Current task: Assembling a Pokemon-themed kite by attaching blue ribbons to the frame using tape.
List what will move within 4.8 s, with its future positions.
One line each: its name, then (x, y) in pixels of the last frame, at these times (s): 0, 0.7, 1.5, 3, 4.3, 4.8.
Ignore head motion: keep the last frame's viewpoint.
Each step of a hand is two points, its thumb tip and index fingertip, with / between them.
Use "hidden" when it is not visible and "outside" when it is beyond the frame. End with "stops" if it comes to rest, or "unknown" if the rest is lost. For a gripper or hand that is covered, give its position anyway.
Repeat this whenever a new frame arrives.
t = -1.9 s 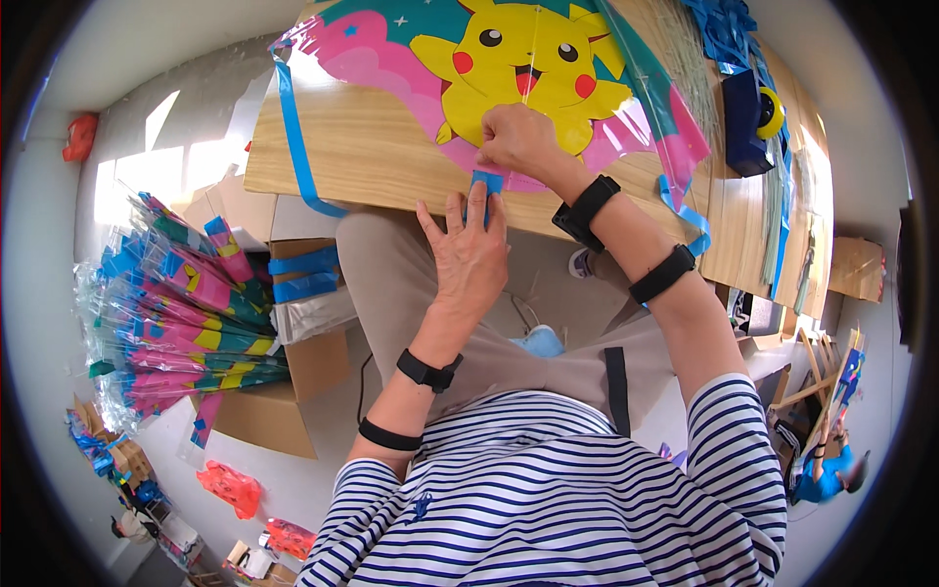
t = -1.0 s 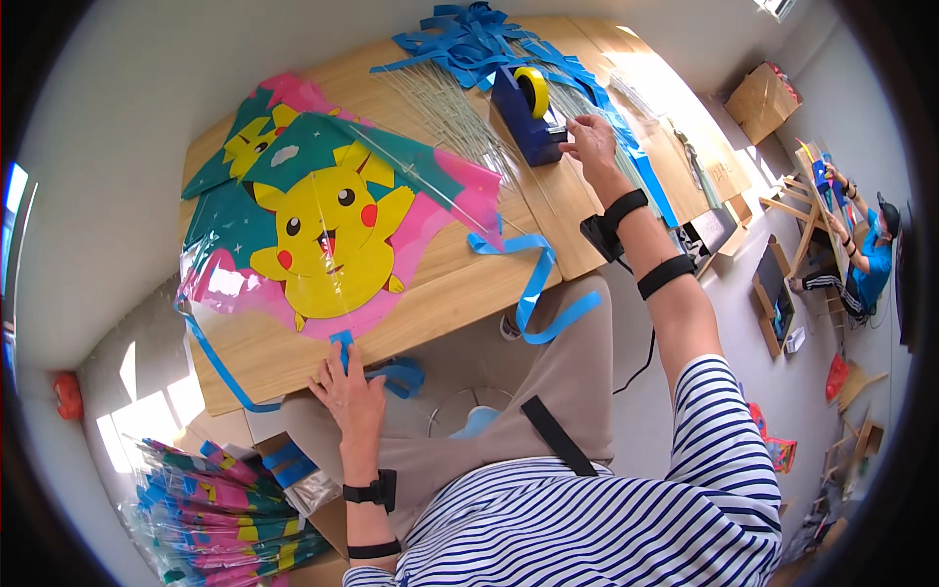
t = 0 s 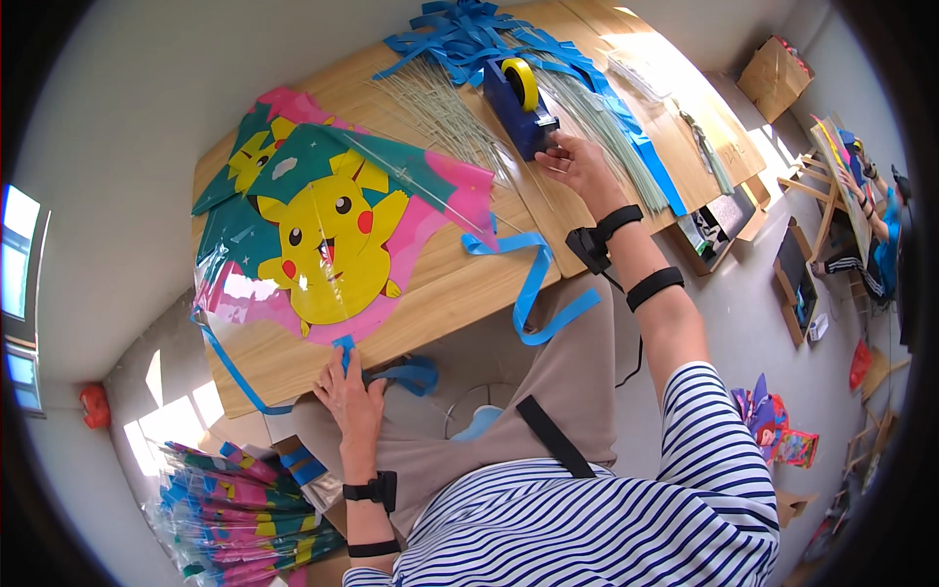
right hand: (556, 132)/(553, 140) (554, 148)/(555, 151) (375, 281)/(383, 280) (358, 322)/(359, 316) (357, 318)/(361, 301) (374, 324)/(389, 313)

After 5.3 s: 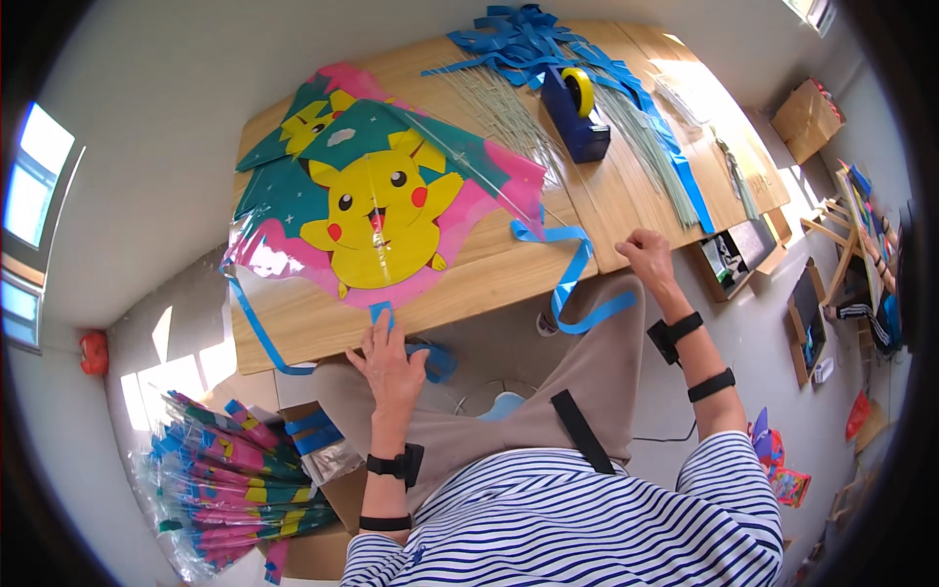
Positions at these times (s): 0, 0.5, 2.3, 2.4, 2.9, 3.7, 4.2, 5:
blue ribbon strip: hidden hidden (718, 183) (708, 184) (704, 170) (630, 155) (446, 359) (431, 351)
left hand: (422, 357)/(401, 326) (422, 373)/(404, 342) (449, 396)/(440, 375) (446, 397)/(438, 375) (388, 387)/(372, 369) (449, 349)/(425, 305) (468, 401)/(433, 319) (358, 414)/(352, 408)
right hand: (618, 246)/(627, 251) (606, 243)/(614, 246) (725, 191)/(731, 195) (723, 189)/(728, 196) (722, 182)/(720, 184) (638, 156)/(623, 156) (462, 364)/(461, 353) (625, 279)/(631, 291)

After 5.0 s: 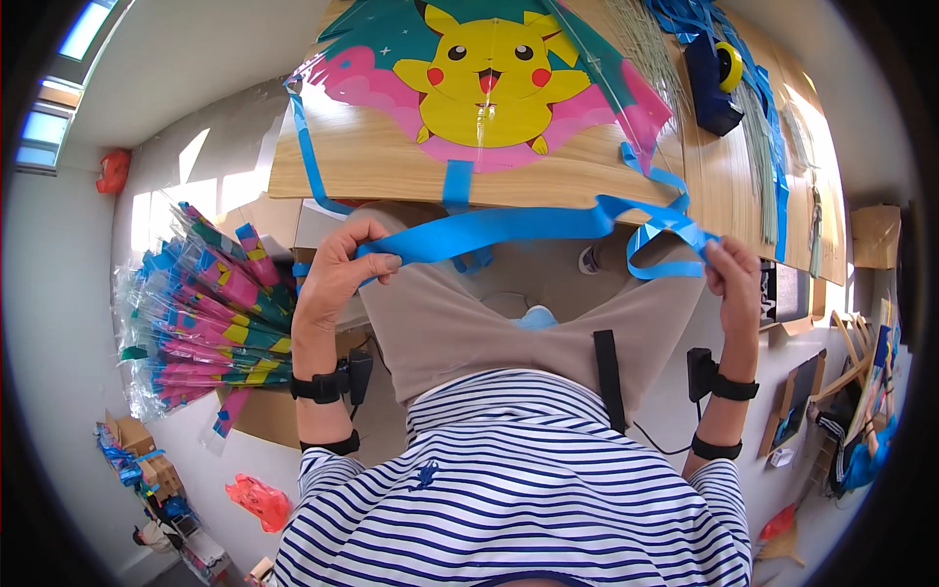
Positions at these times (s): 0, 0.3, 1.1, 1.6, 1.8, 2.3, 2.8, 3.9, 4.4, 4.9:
blue ribbon strip: (514, 225) (518, 276) (509, 258) (554, 211) (552, 205) (573, 235) (482, 266) (500, 236) (513, 227) (547, 249)
left hand: (402, 266)/(397, 257) (488, 285)/(482, 268) (496, 231)/(487, 210) (564, 286)/(563, 245) (546, 272)/(547, 246) (497, 302)/(496, 284) (438, 260)/(437, 237) (500, 223)/(487, 199) (497, 216)/(487, 197) (536, 276)/(531, 243)
right hand: (714, 249)/(714, 263) (567, 275)/(576, 217) (528, 270)/(538, 270) (565, 174)/(557, 208) (552, 199)/(547, 205) (666, 163)/(653, 166) (582, 244)/(602, 221) (504, 234)/(519, 254) (509, 236)/(518, 257) (546, 190)/(536, 217)

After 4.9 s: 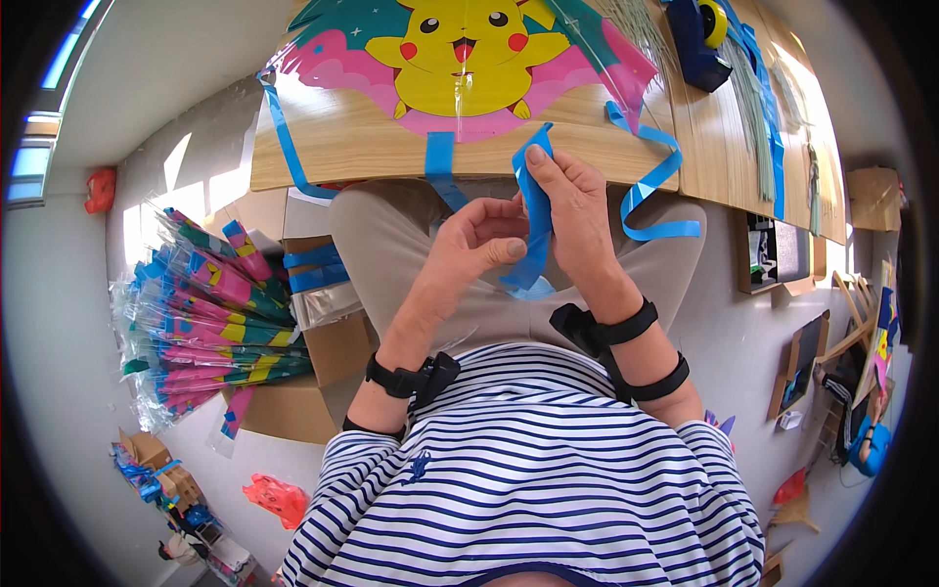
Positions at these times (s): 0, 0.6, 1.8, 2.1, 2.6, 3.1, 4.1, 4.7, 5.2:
blue ribbon strip: (536, 214) (519, 218) (537, 195) (508, 199) (481, 226) (501, 207) (487, 139) (485, 181) (486, 148)
left hand: (526, 243)/(519, 210) (533, 243)/(530, 220) (506, 281)/(503, 263) (477, 203)/(514, 200) (464, 170)/(477, 161) (488, 227)/(483, 211) (474, 65)/(445, 60) (468, 172)/(464, 145) (496, 197)/(488, 160)
right hand: (529, 152)/(521, 182) (503, 188)/(524, 193) (561, 156)/(565, 147) (535, 219)/(534, 206) (523, 258)/(519, 246) (534, 225)/(530, 224) (503, 171)/(493, 132) (475, 212)/(472, 218) (478, 221)/(473, 225)

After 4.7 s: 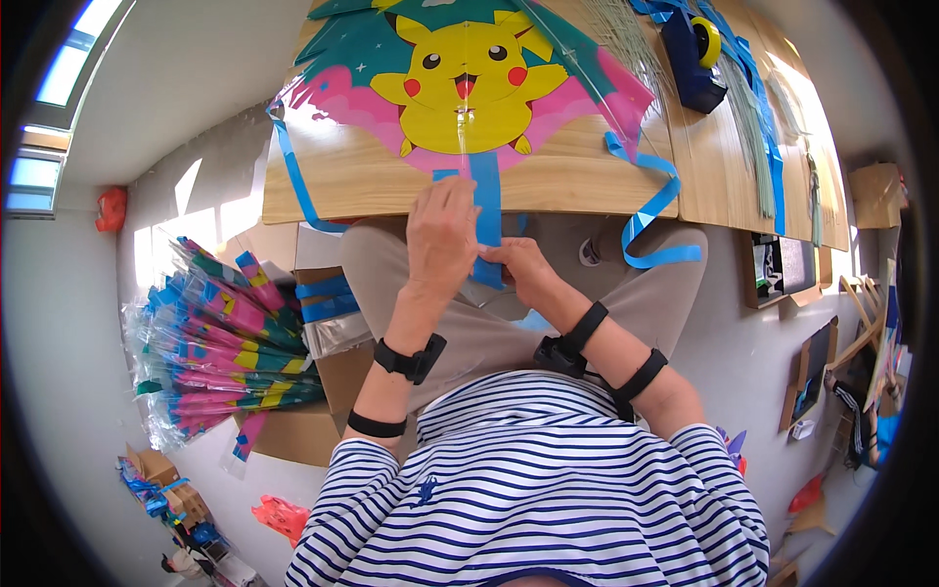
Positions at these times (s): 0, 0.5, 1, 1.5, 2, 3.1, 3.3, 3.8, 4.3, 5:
blue ribbon strip: (489, 217) (490, 183) (486, 184) (486, 183) (486, 182) (486, 183) (486, 183) (485, 183) (504, 232) (507, 236)
left hand: (472, 210)/(467, 184) (500, 231)/(492, 195) (498, 230)/(487, 194) (500, 229)/(488, 193) (504, 230)/(488, 193) (505, 232)/(490, 194) (505, 231)/(490, 193) (503, 233)/(489, 195) (501, 232)/(491, 189) (504, 237)/(494, 197)
right hand: (480, 246)/(477, 252) (484, 255)/(479, 259) (479, 260)/(472, 264) (480, 258)/(475, 265) (482, 258)/(477, 265) (482, 256)/(479, 265) (483, 256)/(479, 263) (506, 257)/(505, 253) (500, 197)/(482, 173) (506, 194)/(482, 172)

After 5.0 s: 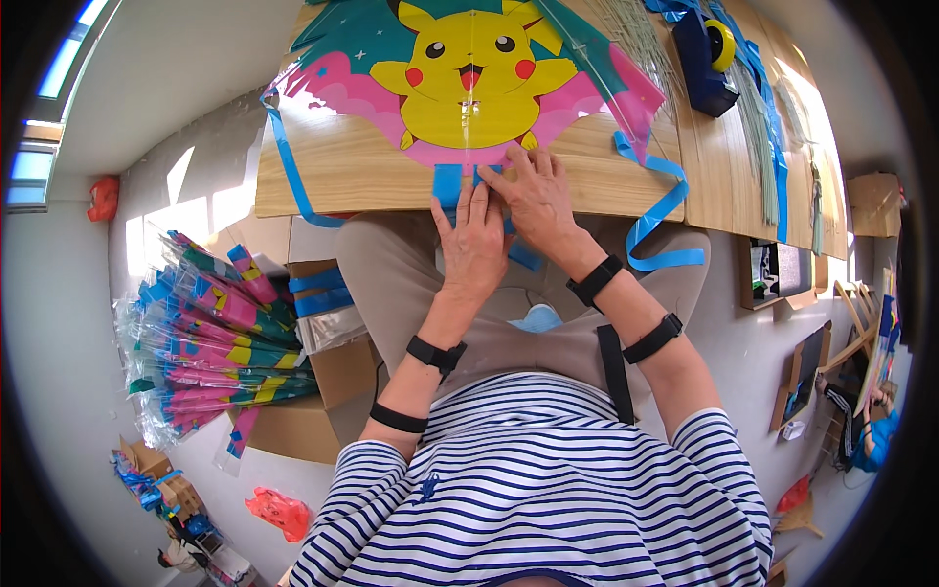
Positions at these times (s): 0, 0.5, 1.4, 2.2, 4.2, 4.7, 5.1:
blue ribbon strip: (511, 235) (509, 233) (502, 229) hidden (492, 181) stops
right hand: (511, 192)/(486, 168) (509, 192)/(486, 168) (728, 79)/(727, 82) (727, 99)/(721, 99) (494, 150)/(492, 154) stops

